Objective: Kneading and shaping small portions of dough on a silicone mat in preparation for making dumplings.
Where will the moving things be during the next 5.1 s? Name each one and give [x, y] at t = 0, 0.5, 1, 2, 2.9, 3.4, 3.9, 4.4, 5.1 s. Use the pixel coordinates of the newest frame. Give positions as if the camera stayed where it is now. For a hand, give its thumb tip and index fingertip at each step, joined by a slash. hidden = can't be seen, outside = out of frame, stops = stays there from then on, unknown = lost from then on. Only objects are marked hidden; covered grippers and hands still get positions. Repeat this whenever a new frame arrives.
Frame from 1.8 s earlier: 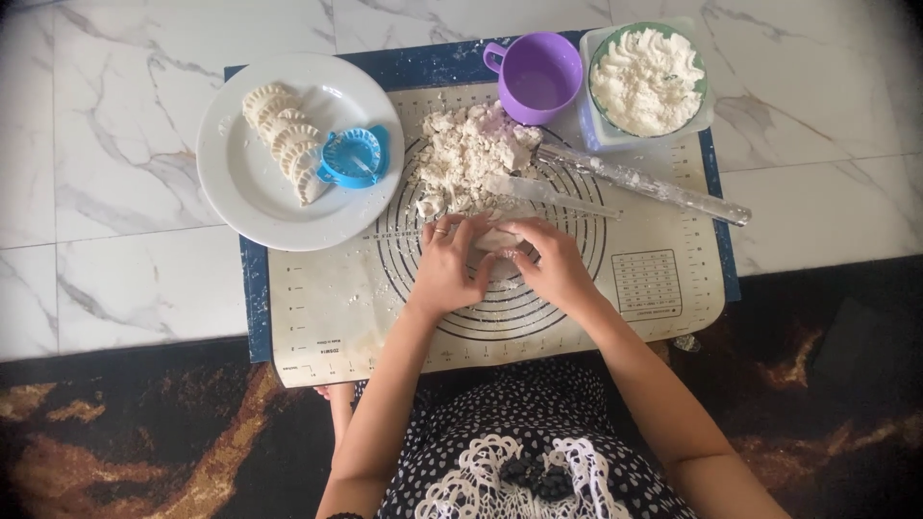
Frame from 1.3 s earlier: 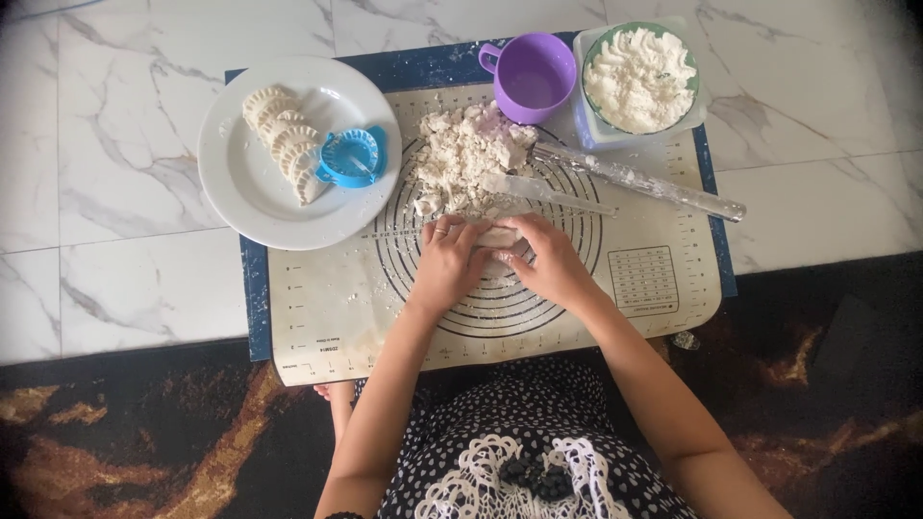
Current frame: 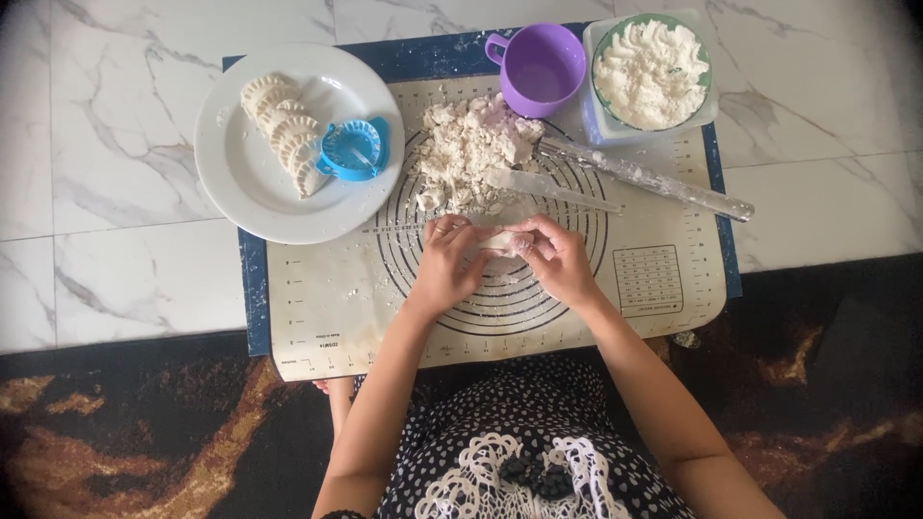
small white dough lump: hidden hidden hidden hidden hidden [526, 236] [523, 167] [506, 173] [506, 173]
right hand: [515, 244]/[509, 231] [514, 242]/[509, 227] [510, 252]/[506, 225] [521, 249]/[509, 236] [526, 246]/[512, 225] [519, 240]/[515, 224] [538, 205]/[522, 153] [516, 253]/[491, 221] [507, 252]/[500, 241]

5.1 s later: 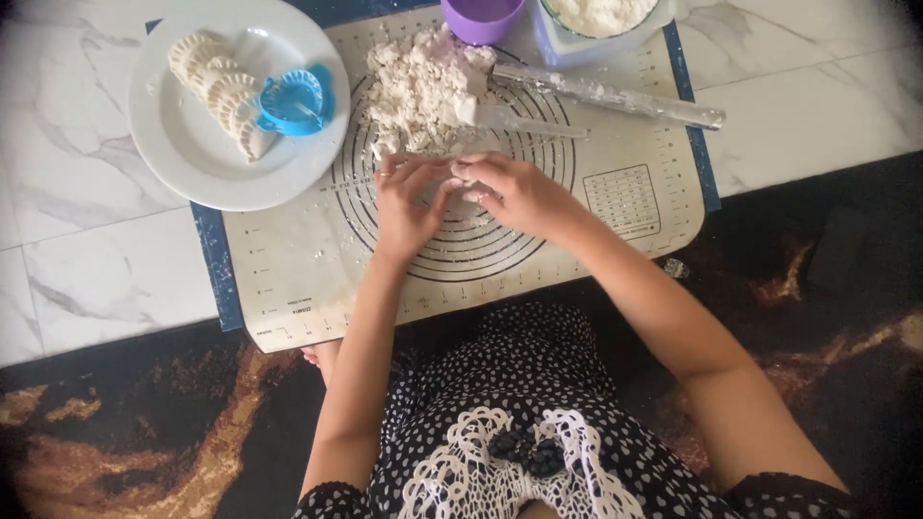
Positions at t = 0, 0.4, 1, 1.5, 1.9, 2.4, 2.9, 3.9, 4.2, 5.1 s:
left hand: [464, 179]/[455, 171] [458, 177]/[452, 168] [461, 188]/[456, 172] [459, 180]/[448, 159] [474, 200]/[460, 173] [473, 194]/[466, 181] [470, 192]/[457, 174] stops
right hand: [472, 188]/[462, 175] [469, 180]/[462, 174] [483, 176]/[471, 177] [481, 174]/[461, 145] [481, 184]/[469, 169] [490, 177]/[483, 171] [492, 190]/[482, 173] [483, 176]/[472, 168] [481, 171]/[472, 160] [483, 172]/[464, 157]

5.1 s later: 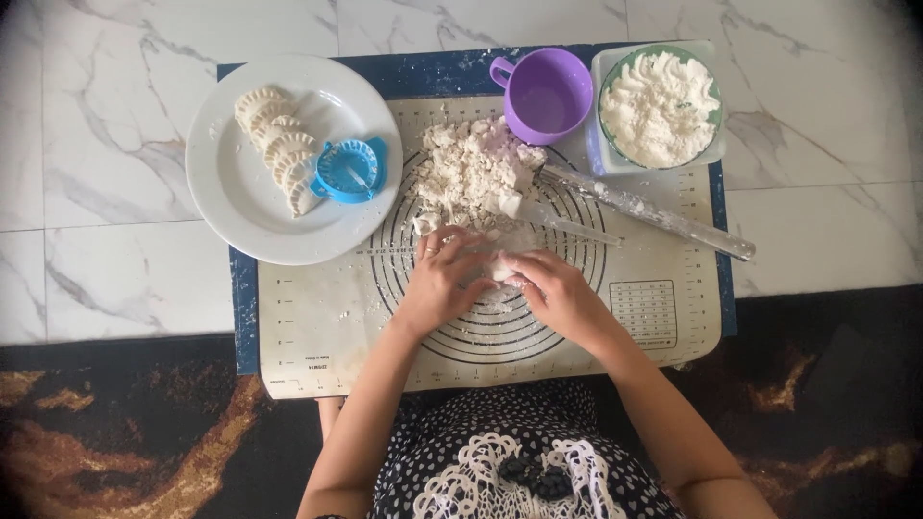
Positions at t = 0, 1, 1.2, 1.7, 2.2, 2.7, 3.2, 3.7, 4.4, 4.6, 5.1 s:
left hand: [501, 284]/[494, 259] [498, 280]/[492, 251] [495, 290]/[485, 256] [487, 286]/[482, 273] [493, 276]/[482, 260] [499, 287]/[497, 265] [512, 272]/[511, 268] [505, 260]/[500, 256] [506, 263]/[503, 256] [508, 261]/[501, 229] [512, 280]/[505, 255]
right hand: [520, 278]/[505, 262] [522, 281]/[502, 253] [515, 281]/[499, 258] [508, 281]/[504, 274] [518, 273]/[504, 248] [524, 279]/[512, 261] [528, 273]/[516, 268] [530, 276]/[529, 253] [532, 271]/[530, 262] [523, 271]/[523, 248] [517, 264]/[518, 254]

